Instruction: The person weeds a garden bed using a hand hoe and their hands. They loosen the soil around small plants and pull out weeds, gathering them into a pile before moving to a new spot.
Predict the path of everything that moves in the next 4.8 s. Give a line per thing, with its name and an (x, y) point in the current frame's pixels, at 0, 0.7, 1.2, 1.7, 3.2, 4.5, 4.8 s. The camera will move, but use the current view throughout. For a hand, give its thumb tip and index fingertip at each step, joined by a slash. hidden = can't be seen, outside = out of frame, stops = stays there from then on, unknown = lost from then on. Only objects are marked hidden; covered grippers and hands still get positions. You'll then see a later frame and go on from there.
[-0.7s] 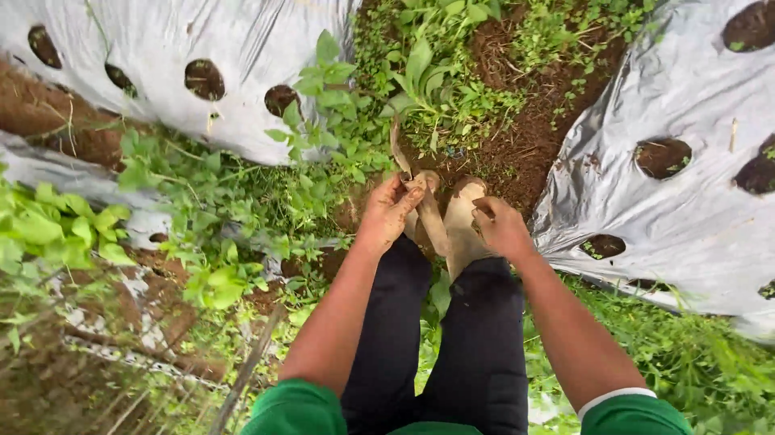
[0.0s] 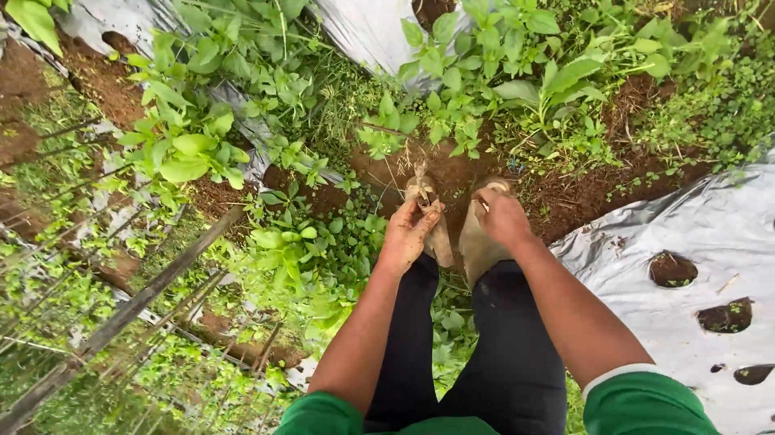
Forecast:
curved hand hoe with wooden handle: (425, 199) (371, 177) (405, 163) (569, 115) (543, 84) (540, 97) (536, 96)
left hand: (439, 216)/(435, 198) (381, 184)/(373, 172) (413, 175)/(401, 157) (537, 125)/(543, 110) (480, 111)/(484, 122) (451, 114)/(444, 123) (449, 128)/(466, 133)
right hand: (478, 208)/(476, 201) (439, 174)/(440, 179) (441, 139)/(435, 136) (546, 120)/(553, 113) (551, 92)/(558, 89) (534, 112)/(540, 102) (535, 109)/(540, 105)

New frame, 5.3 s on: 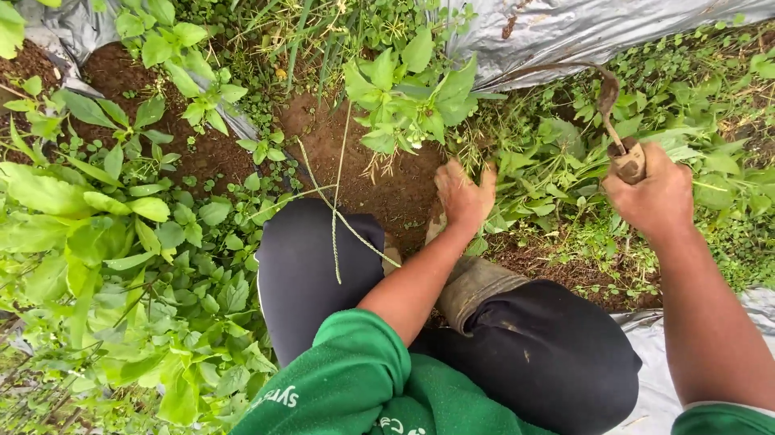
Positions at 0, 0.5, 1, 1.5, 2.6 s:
curved hand hoe with wooden handle: (625, 156) (642, 167) (621, 157) (589, 142) (607, 138)
tuft of grassy weeds: (475, 135) (485, 120) (480, 136) (487, 139) (496, 145)
left hand: (489, 164)/(452, 157) (484, 126)/(492, 131) (487, 148)/(479, 153) (491, 157)/(489, 159) (510, 163)/(497, 179)
right hand: (613, 177)/(620, 172) (627, 186)/(637, 186) (618, 173)/(629, 166) (596, 159)/(609, 159) (608, 162)/(618, 160)

